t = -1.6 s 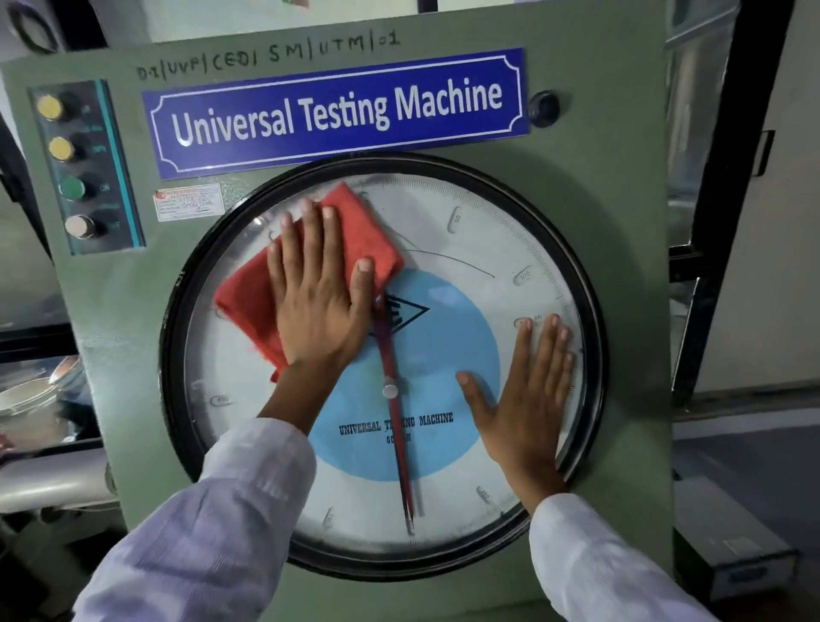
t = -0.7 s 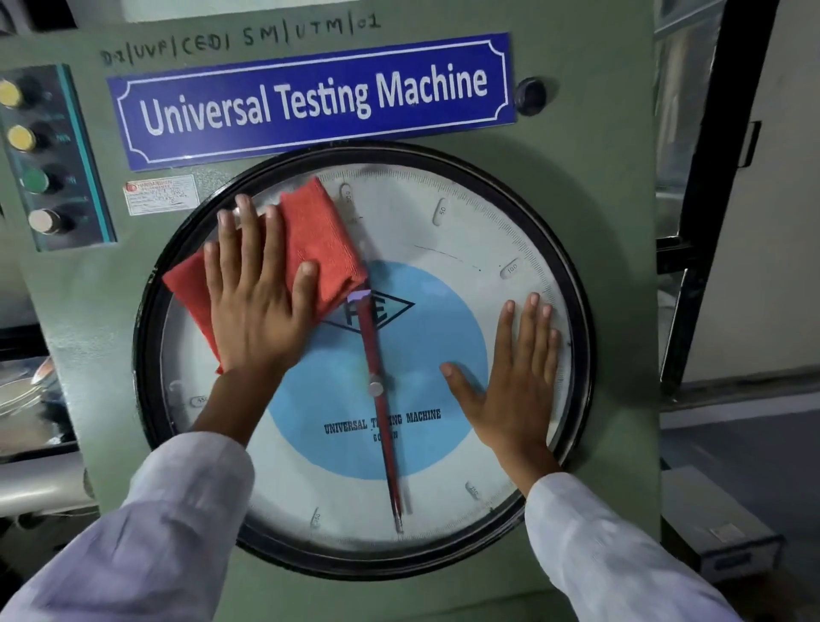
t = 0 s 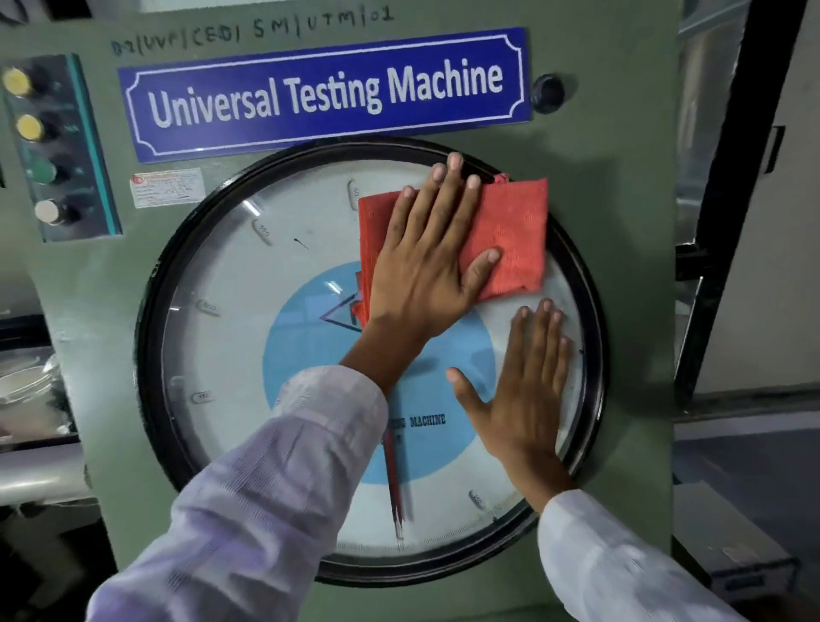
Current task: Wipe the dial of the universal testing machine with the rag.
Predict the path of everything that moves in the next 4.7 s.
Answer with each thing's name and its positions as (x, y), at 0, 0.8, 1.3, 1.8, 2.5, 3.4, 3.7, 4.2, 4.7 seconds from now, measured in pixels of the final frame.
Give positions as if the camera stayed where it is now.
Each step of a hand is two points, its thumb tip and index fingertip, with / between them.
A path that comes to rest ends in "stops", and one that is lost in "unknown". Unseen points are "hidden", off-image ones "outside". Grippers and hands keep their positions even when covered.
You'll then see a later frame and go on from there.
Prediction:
red rag: (452, 244) (395, 218) (293, 247) (505, 265) (354, 238) (351, 238) (354, 239) (429, 271) (216, 309)
left hand: (486, 244)/(459, 176) (423, 216)/(378, 151) (326, 234)/(256, 183) (539, 274)/(516, 199) (396, 232)/(333, 173) (377, 231)/(333, 166) (424, 267)/(429, 204) (481, 287)/(486, 230) (269, 283)/(234, 240)
right hand: (458, 360)/(533, 310) (444, 339)/(522, 280) (445, 338)/(524, 281) (453, 367)/(545, 338) (455, 368)/(544, 339) (455, 369)/(543, 337) (455, 369)/(543, 339) (462, 370)/(542, 333) (440, 334)/(506, 273)

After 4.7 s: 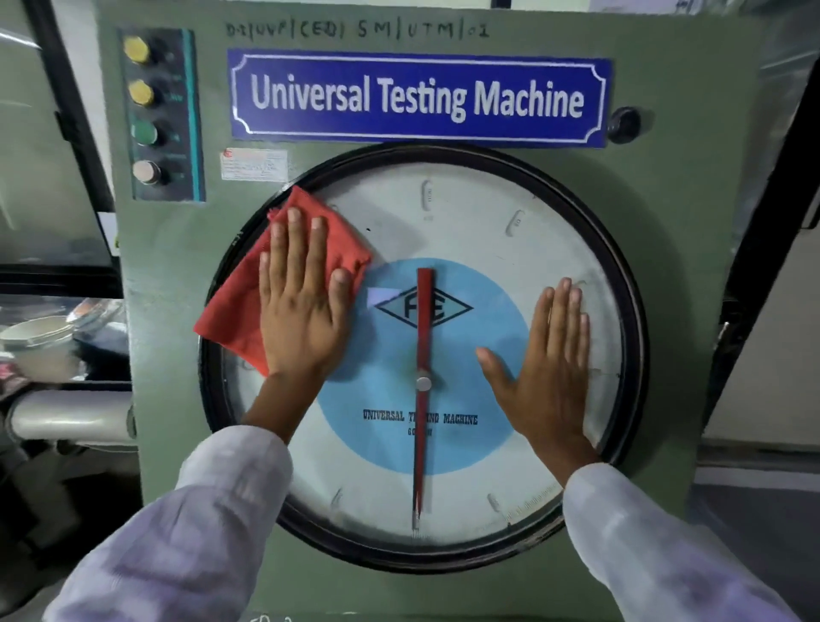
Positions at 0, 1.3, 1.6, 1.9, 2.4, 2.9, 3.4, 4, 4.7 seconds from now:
red rag: (287, 285) (408, 268) (320, 303) (326, 300) (318, 298) (398, 271) (367, 266) (345, 278) (482, 323)
left hand: (339, 267)/(311, 223) (459, 272)/(453, 217) (372, 292)/(353, 242) (380, 291)/(357, 240) (364, 303)/(360, 238) (443, 276)/(430, 215) (422, 262)/(398, 205) (393, 263)/(368, 206) (514, 345)/(541, 295)
right hand: (487, 340)/(559, 290) (475, 328)/(543, 269) (476, 328)/(545, 268) (476, 327)/(544, 270) (476, 327)/(544, 267) (475, 328)/(543, 268) (476, 326)/(543, 269) (483, 333)/(557, 285) (489, 367)/(579, 328)

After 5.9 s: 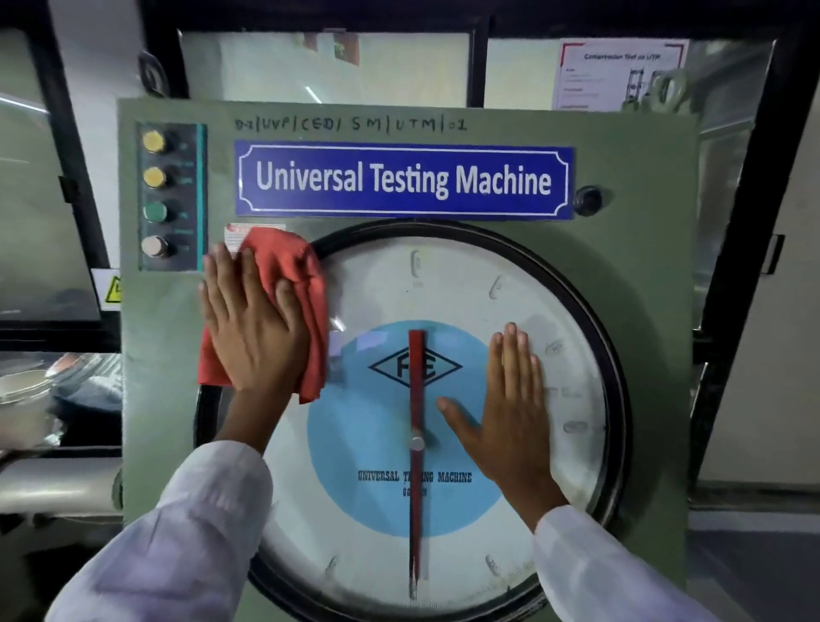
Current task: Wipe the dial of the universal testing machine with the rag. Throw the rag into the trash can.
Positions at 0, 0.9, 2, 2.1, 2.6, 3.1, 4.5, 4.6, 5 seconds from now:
red rag: (266, 315) (519, 290) (250, 377) (262, 348) (477, 337) (406, 344) hidden hidden hidden
left hand: (271, 283)/(235, 257) (550, 282)/(533, 249) (236, 353)/(187, 343) (264, 319)/(210, 299) (513, 359)/(487, 289) (409, 341)/(390, 292) unknown
right hand: (446, 388)/(506, 333) (449, 400)/(532, 362) (461, 423)/(528, 379) (459, 422)/(529, 379) (460, 426)/(528, 380) (461, 424)/(530, 381) outside unknown

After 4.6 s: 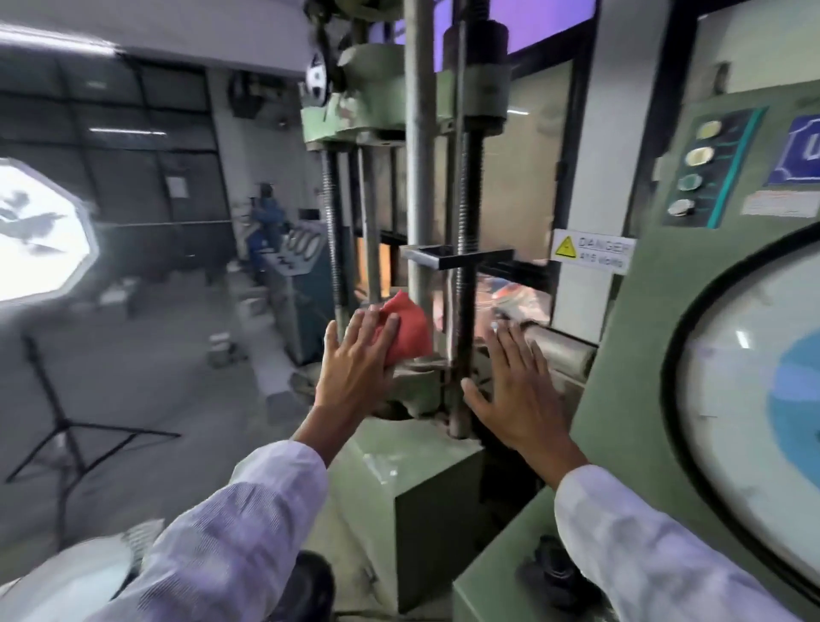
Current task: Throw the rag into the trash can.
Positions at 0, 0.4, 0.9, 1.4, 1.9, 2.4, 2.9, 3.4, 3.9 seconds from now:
red rag: (395, 332) (238, 386) (196, 468) (208, 543) (232, 565) (244, 569) (262, 579) (283, 615) (279, 600)
left hand: (395, 364)/(389, 322) (236, 420)/(233, 380) (192, 492)/(194, 460) (201, 557)/(216, 524) (224, 578)/(239, 549) (237, 578)/(252, 557) (263, 581)/(276, 564) (278, 615)/(291, 608) (274, 605)/(286, 586)
right hand: (468, 378)/(489, 324) (302, 404)/(322, 358) (250, 475)/(268, 436) (262, 512)/(280, 480) (280, 535)/(297, 504) (284, 534)/(299, 503) (291, 537)/(306, 509) (307, 560)/(320, 532) (309, 561)/(322, 533)

